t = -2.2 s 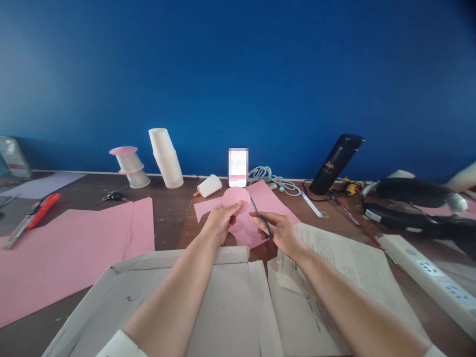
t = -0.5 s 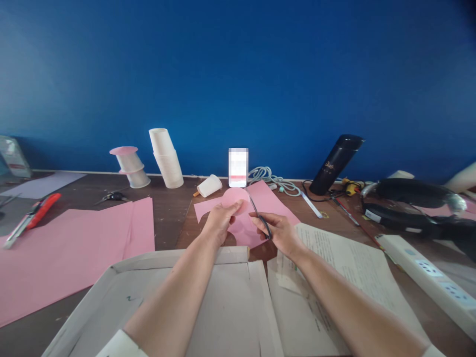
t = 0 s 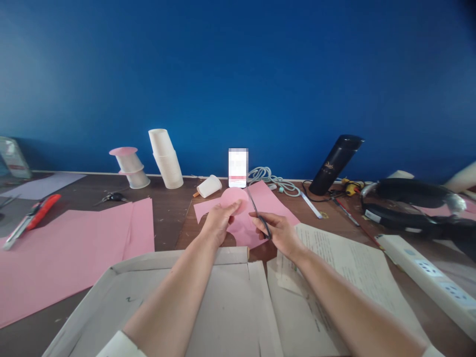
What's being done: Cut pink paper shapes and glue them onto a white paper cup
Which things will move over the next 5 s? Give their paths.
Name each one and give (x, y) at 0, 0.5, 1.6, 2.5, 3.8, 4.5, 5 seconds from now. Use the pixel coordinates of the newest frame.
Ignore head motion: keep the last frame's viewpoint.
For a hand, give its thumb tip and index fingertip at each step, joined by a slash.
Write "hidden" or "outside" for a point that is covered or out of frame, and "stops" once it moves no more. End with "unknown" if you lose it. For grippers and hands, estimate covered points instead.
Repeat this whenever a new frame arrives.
left hand: (241, 201)/(238, 203) (242, 200)/(239, 201) (243, 202)/(239, 202) (238, 198)/(234, 197) (233, 198)/(231, 196) (236, 199)/(236, 198) (238, 201)/(237, 198)

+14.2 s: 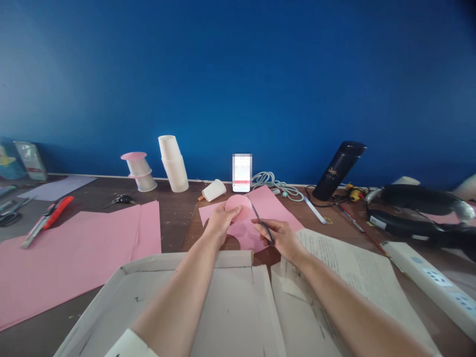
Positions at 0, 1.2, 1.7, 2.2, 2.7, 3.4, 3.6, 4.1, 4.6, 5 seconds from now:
pink paper circle: (239, 208) (237, 207) (238, 207) (240, 208) (240, 208) (240, 208) (240, 208) (238, 207) (226, 199) (222, 196)
left hand: (242, 204)/(240, 203) (241, 203)/(239, 202) (242, 204)/(241, 203) (245, 206)/(243, 204) (245, 206)/(242, 203) (244, 206)/(242, 204) (244, 206)/(242, 204) (243, 203)/(241, 202) (228, 196)/(222, 195) (224, 197)/(217, 195)

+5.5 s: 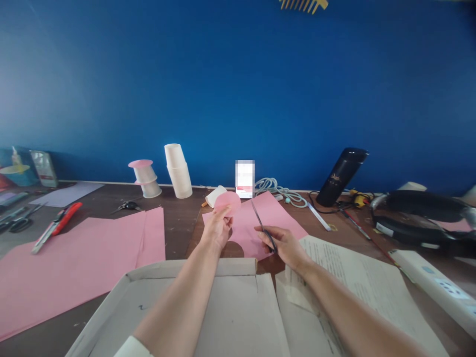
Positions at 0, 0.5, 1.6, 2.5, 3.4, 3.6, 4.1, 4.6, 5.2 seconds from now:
pink paper circle: (228, 204) (230, 207) (245, 211) stops
left hand: (233, 205)/(226, 203) (236, 206)/(232, 202) (246, 211)/(241, 219) stops

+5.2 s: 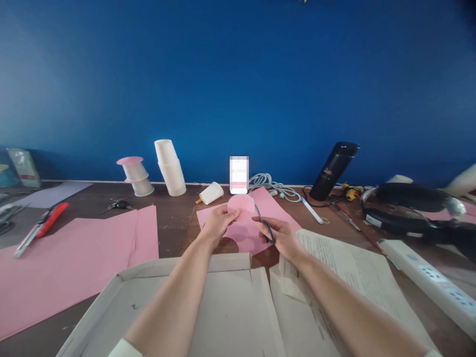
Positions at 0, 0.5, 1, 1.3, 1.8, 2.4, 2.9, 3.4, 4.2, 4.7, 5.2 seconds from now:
pink paper circle: (241, 207) (241, 208) (240, 207) (240, 207) (238, 207) (234, 203) (234, 204) (237, 204) (238, 204) (238, 205) (227, 203)
left hand: (242, 209)/(237, 216) (241, 209)/(237, 215) (241, 208)/(238, 214) (240, 207)/(237, 213) (238, 206)/(235, 213) (234, 204)/(233, 204) (235, 206)/(234, 207) (236, 207)/(234, 211) (238, 208)/(235, 211) (237, 209)/(235, 210) (227, 208)/(225, 212)
right hand: (259, 222)/(253, 219) (259, 222)/(253, 219) (259, 222)/(253, 219) (259, 223)/(253, 219) (258, 223)/(252, 220) (257, 224)/(252, 221) (257, 225)/(251, 221) (257, 224)/(253, 220) (259, 223)/(253, 220) (257, 224)/(253, 220) (262, 221)/(267, 214)

